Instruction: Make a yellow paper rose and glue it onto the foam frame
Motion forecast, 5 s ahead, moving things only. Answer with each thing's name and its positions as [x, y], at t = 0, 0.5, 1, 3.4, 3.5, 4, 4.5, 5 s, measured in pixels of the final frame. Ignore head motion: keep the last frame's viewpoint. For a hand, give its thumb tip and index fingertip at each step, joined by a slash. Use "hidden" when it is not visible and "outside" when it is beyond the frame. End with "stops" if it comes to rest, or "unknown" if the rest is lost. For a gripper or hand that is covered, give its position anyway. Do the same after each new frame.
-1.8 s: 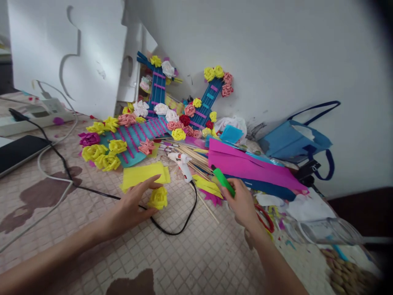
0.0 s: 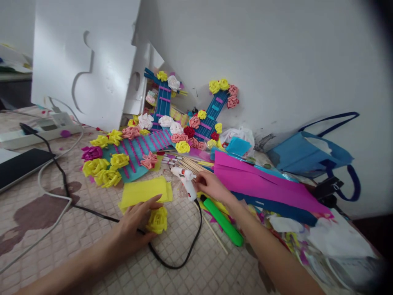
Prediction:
yellow paper rose: [158, 220] [157, 219] [157, 219] [158, 219] [159, 221] [156, 233] [157, 231] [159, 217]
thin wooden stick: hidden [201, 179] [195, 180] outside outside [169, 247] [161, 214] [209, 236]
left hand: [148, 226]/[158, 197] [151, 227]/[158, 197] [150, 226]/[158, 197] [154, 225]/[161, 194] [153, 227]/[161, 194] [154, 237]/[154, 192] [153, 237]/[157, 194] [155, 221]/[160, 186]
right hand: [198, 185]/[197, 185] [204, 185]/[205, 186] [198, 187]/[199, 187] outside [184, 262]/[178, 272] [162, 220]/[157, 224] [166, 214]/[162, 219] [212, 230]/[208, 240]

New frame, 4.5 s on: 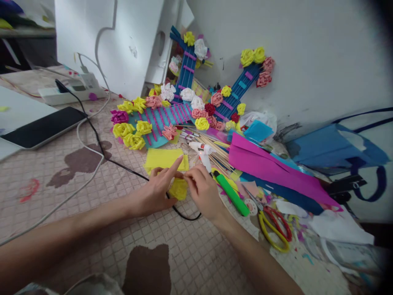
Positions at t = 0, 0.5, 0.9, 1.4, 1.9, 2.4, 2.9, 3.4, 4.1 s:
yellow paper rose: [179, 189] [179, 180] stops
small pink paper piece: [250, 188] [250, 188] [250, 188] [250, 188] [250, 189] [266, 190] [215, 217] [206, 224] [204, 224]
thin wooden stick: [183, 176] [222, 201] [221, 202] hidden hidden hidden hidden hidden hidden
left hand: [173, 194]/[181, 159] [174, 183]/[182, 154] [173, 187]/[183, 156] [167, 163]/[164, 165] [182, 179]/[175, 179] [197, 196]/[199, 188] [211, 218]/[204, 216] [207, 219]/[200, 219] [205, 220]/[194, 218]
right hand: [188, 177]/[183, 181] [226, 196]/[221, 203] [224, 199]/[219, 204] [235, 193]/[232, 194] [249, 187]/[253, 190] [276, 190]/[274, 192] [227, 218]/[228, 219] [217, 223]/[217, 224] [266, 226]/[277, 226]

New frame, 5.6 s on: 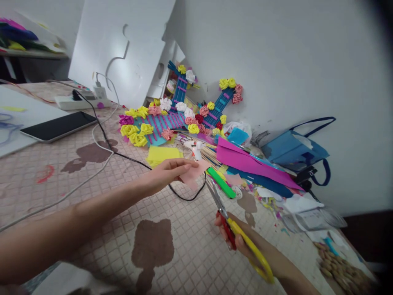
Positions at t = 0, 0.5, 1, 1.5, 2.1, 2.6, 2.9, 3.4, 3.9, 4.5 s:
red and yellow scissors: [226, 220] [223, 218] [218, 217] [218, 217] [218, 216] [218, 217] [218, 217] [218, 218] [229, 205] [256, 178]
small pink paper piece: [195, 172] [198, 176] [195, 183] [193, 184] [194, 184] [193, 184] [193, 185] [193, 187] [196, 184] [193, 196]
left hand: [192, 167]/[198, 167] [195, 189]/[204, 174] [193, 193]/[204, 180] [193, 193]/[205, 180] [194, 193]/[205, 180] [193, 193]/[205, 180] [194, 194]/[205, 181] [194, 196]/[205, 182] [194, 195]/[204, 181] [193, 204]/[204, 193]
right hand: [233, 234]/[219, 230] [228, 233]/[218, 235] [220, 234]/[215, 235] [220, 230]/[214, 234] [218, 231]/[220, 239] [216, 233]/[221, 238] [214, 231]/[221, 238] [216, 231]/[220, 237] [220, 215]/[223, 218] [247, 182]/[251, 181]

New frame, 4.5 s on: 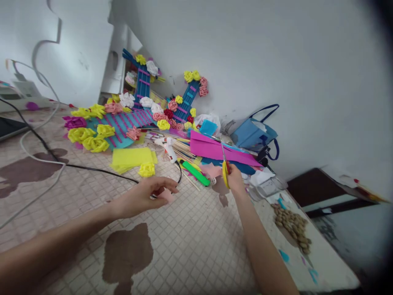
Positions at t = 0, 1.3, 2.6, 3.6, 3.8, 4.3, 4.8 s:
red and yellow scissors: [225, 165] [221, 183] stops
left hand: [167, 202]/[177, 189] [174, 194]/[176, 178] [174, 197]/[173, 199] [173, 200]/[170, 189] [174, 200]/[170, 190] [172, 192]/[169, 198] [173, 193]/[168, 197]
right hand: [218, 170]/[222, 168] [173, 190]/[176, 196] [175, 192]/[176, 197] stops

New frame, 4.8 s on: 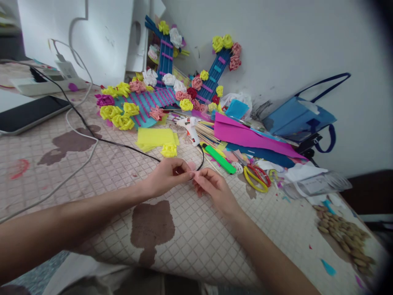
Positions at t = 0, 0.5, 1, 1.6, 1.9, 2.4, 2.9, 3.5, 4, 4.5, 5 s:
small pink paper piece: [195, 175] [195, 177] [194, 178] [195, 177] [195, 177] [196, 179] [195, 181] [194, 180] [194, 180] [194, 174] [190, 167]
left hand: [197, 174]/[190, 179] [198, 177]/[192, 182] [197, 178]/[191, 182] [198, 179]/[193, 183] [195, 171]/[194, 184] [198, 179]/[191, 184] [199, 183]/[191, 188] [200, 185]/[193, 191] [201, 191]/[197, 193] [198, 176]/[192, 182] [192, 164]/[186, 172]
right hand: [199, 176]/[197, 182] [196, 178]/[198, 184] [197, 177]/[197, 183] [199, 176]/[199, 183] [200, 175]/[201, 184] [199, 176]/[200, 183] [202, 174]/[198, 184] [199, 178]/[199, 185] [198, 178]/[200, 185] [193, 180]/[198, 188] [251, 175]/[259, 173]

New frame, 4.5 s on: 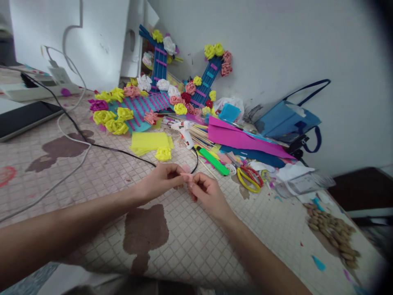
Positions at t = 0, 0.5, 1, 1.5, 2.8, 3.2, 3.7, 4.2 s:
red and yellow scissors: [244, 173] [243, 171] [246, 167] [238, 161] [193, 182] stops
small pink paper piece: [187, 177] [183, 170] [188, 163] [183, 153] [182, 146] stops
left hand: [191, 178]/[186, 184] [185, 167]/[180, 174] [195, 159]/[186, 166] [186, 149]/[181, 155] [183, 143]/[178, 149] stops
right hand: [186, 183]/[191, 191] [244, 176]/[251, 174] [247, 173]/[254, 174] [230, 170]/[219, 166] [188, 195]/[183, 195] [192, 192]/[185, 195] [191, 192]/[186, 198] [191, 195]/[188, 200]

